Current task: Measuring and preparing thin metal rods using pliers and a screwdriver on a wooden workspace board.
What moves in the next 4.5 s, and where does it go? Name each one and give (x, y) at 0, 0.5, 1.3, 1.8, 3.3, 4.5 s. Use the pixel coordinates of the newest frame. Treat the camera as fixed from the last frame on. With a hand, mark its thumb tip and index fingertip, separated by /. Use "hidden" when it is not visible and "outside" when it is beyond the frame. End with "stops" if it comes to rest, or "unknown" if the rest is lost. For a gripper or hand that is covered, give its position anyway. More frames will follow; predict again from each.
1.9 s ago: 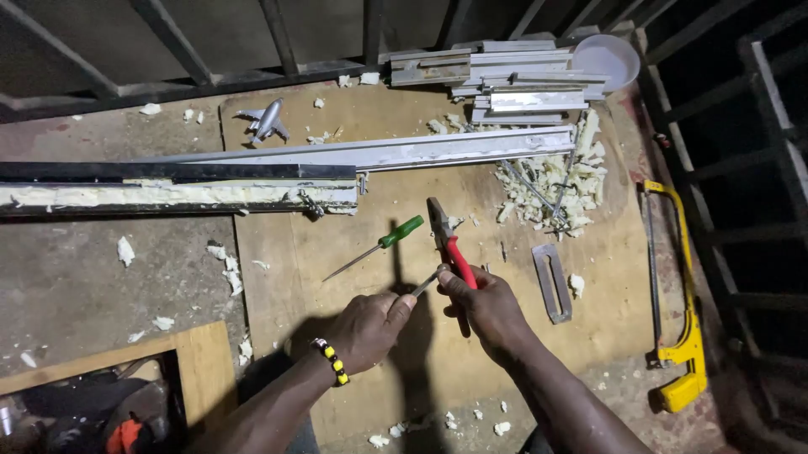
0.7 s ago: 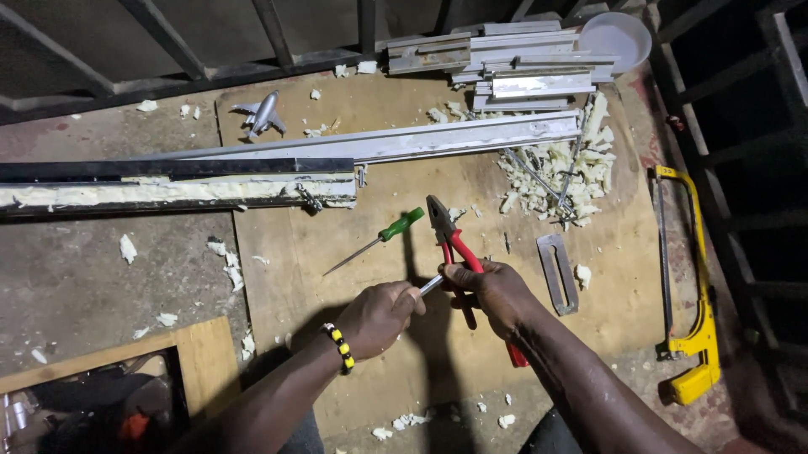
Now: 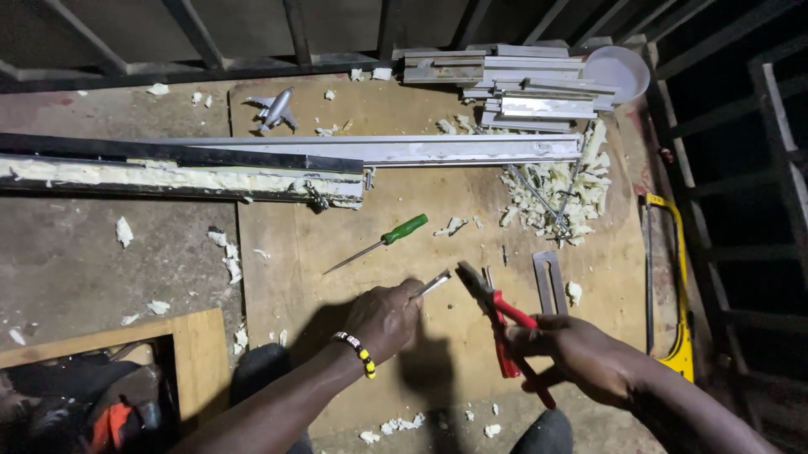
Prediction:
red-handled pliers: (501, 320) (494, 326) (489, 330) (483, 313) (495, 272) (494, 271)
long thin metal rods: (432, 284) (253, 377) (239, 366) (241, 374) (265, 367) (269, 362)
left hand: (412, 302)/(414, 302) (414, 304)/(428, 285) (395, 314)/(421, 285) (409, 289)/(404, 299) (410, 302)/(393, 311) (415, 294)/(397, 308)
right hand: (509, 332)/(496, 342) (498, 335)/(490, 347) (498, 344)/(493, 362) (480, 329)/(508, 356) (445, 314)/(450, 306) (484, 302)/(507, 292)

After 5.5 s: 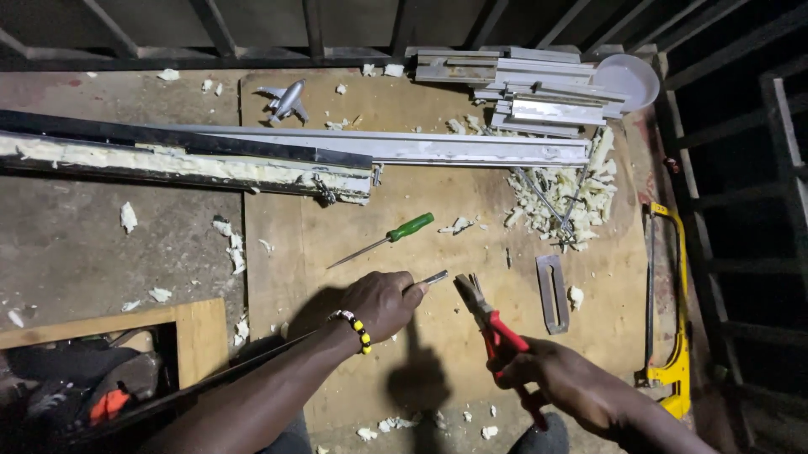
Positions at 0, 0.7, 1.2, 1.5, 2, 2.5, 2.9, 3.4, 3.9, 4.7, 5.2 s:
red-handled pliers: (496, 334) (482, 328) (464, 309) (459, 301) (466, 306) (456, 306) (452, 303) (440, 301) (429, 309) (415, 305) (416, 307)
long thin metal rods: (271, 354) (233, 367) (218, 358) (222, 350) (190, 364) (197, 361) (201, 358) (233, 352) (251, 334) (215, 343) (225, 329)
left hand: (423, 287)/(400, 305) (429, 300)/(411, 303) (419, 282)/(399, 283) (415, 269)/(394, 275) (411, 259)/(371, 279) (419, 270)/(378, 283) (412, 268)/(410, 276) (400, 266)/(389, 288) (398, 266)/(380, 286) (385, 270)/(382, 277) (392, 271)/(384, 276)
right hand: (503, 374)/(491, 376) (485, 359)/(481, 369) (473, 355)/(459, 343) (462, 340)/(447, 308) (464, 345)/(458, 297) (456, 345)/(449, 295) (460, 340)/(448, 297) (443, 340)/(438, 295) (433, 344)/(431, 298) (411, 345)/(404, 318) (421, 355)/(416, 346)

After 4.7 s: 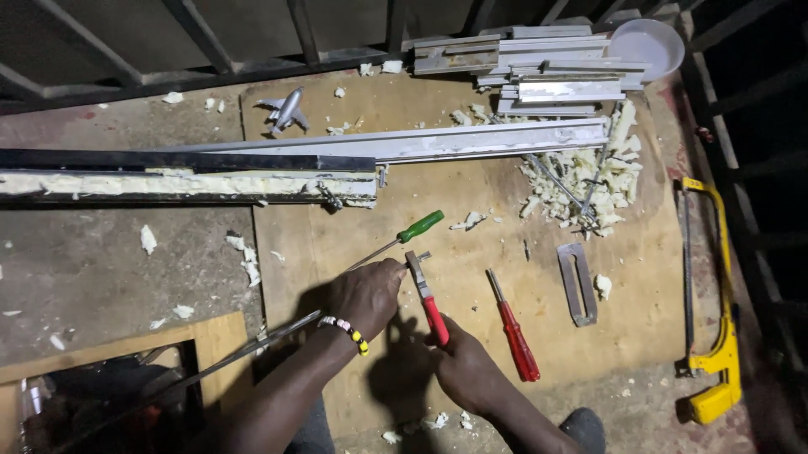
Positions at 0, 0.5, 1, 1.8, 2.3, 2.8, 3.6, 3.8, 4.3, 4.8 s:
long thin metal rods: (234, 357) (241, 343) (227, 336) (226, 331) (228, 312) (232, 299) (220, 314) stops
left hand: (396, 273)/(394, 280) (403, 273)/(396, 279) (403, 273)/(395, 278) (396, 277)/(397, 272) (399, 294)/(397, 279) (408, 289)/(406, 288) (407, 272)/(394, 299) (402, 261)/(389, 285) (403, 275)/(393, 279) (408, 274)/(397, 278)
right hand: (426, 349)/(418, 321) (438, 358)/(432, 349) (433, 353)/(423, 349) (435, 347)/(427, 349) (429, 349)/(416, 343) (419, 336)/(415, 350) (431, 355)/(429, 317) (429, 345)/(425, 307) (432, 353)/(416, 336) (430, 347)/(424, 320)

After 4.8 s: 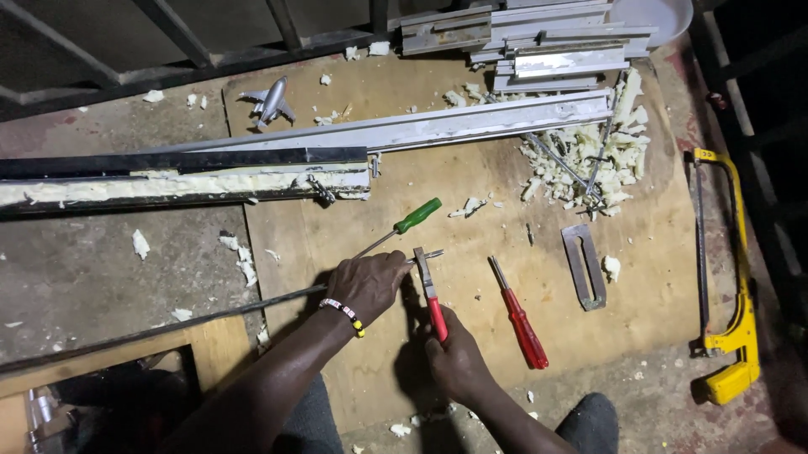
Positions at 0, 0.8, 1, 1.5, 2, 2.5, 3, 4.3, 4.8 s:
red-handled pliers: (433, 304) (424, 304) (423, 303) (421, 307) (423, 317) (425, 310) (425, 314) (447, 320) (443, 319)
long thin metal rods: (221, 314) (220, 311) (216, 312) (213, 312) (210, 319) (212, 313) (221, 313) (242, 289) (236, 284)
left hand: (406, 267)/(395, 271) (392, 264)/(390, 267) (394, 263)/(386, 266) (414, 267)/(395, 270) (426, 297)/(388, 288) (411, 287)/(404, 246) (435, 319)/(393, 307) (478, 279)/(469, 308) (447, 294)/(440, 297)
right hand: (433, 340)/(425, 312) (419, 331)/(420, 303) (416, 329)/(418, 303) (415, 331)/(418, 303) (413, 332)/(416, 299) (415, 325)/(419, 291) (419, 326)/(420, 294) (430, 362)/(432, 321) (456, 279)/(447, 255)

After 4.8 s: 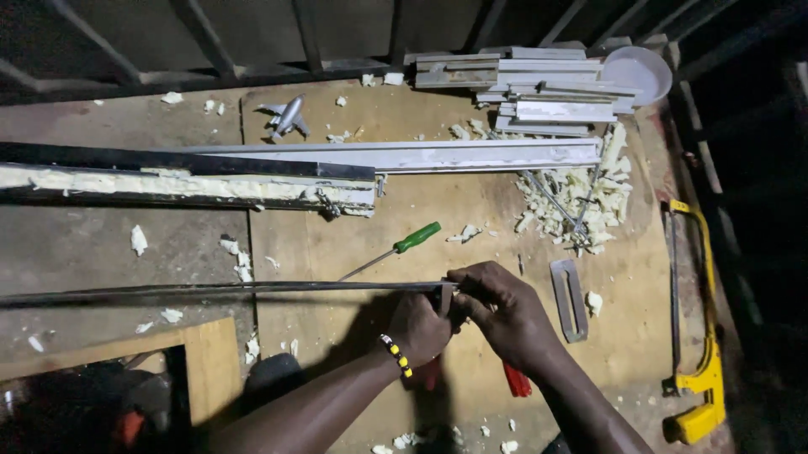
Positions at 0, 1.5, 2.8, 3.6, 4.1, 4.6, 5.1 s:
red-handled pliers: (437, 338) (404, 361) (379, 335) stops
long thin metal rods: (240, 286) (222, 291) (239, 286) (235, 285) (238, 289) (239, 295) (232, 297)
left hand: (442, 314)/(434, 317) (440, 335)/(418, 335) (423, 255)/(420, 255) (425, 265)/(420, 258) (431, 271)/(424, 264) (440, 277)/(426, 275) (429, 280)/(414, 278)
right hand: (457, 298)/(450, 275) (449, 279)/(449, 264) (469, 266)/(478, 259) (469, 262)/(496, 258) (470, 266)/(479, 246) (477, 270)/(478, 256) (492, 283)/(496, 273)

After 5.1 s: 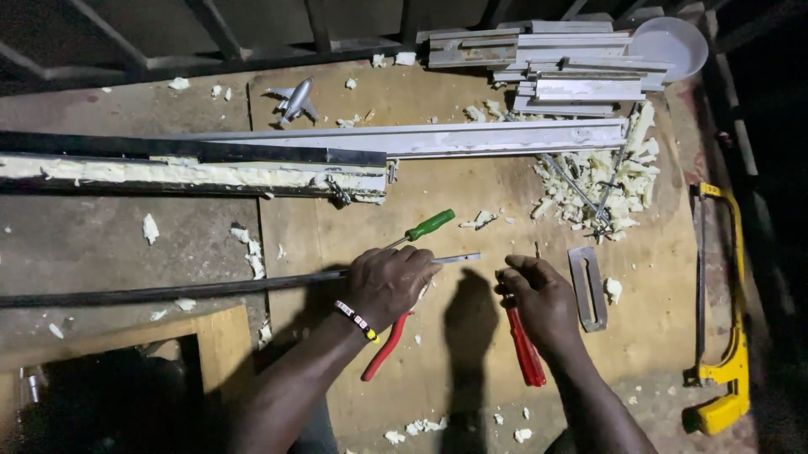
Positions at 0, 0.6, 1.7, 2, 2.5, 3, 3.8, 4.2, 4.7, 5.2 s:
long thin metal rods: (240, 286) (232, 295) (194, 295) (189, 296) (195, 295) (198, 294) (194, 294) (198, 293) stops
left hand: (441, 269)/(425, 266) (419, 284)/(409, 279) stops
right hand: (507, 271)/(511, 260) (483, 315)/(480, 309) (447, 282)/(444, 278) (444, 278)/(446, 275) (435, 273)/(442, 268) (451, 283)/(451, 270) (449, 285)/(452, 270) (447, 293)/(446, 282) (448, 291)/(453, 286) (448, 294)/(448, 274)

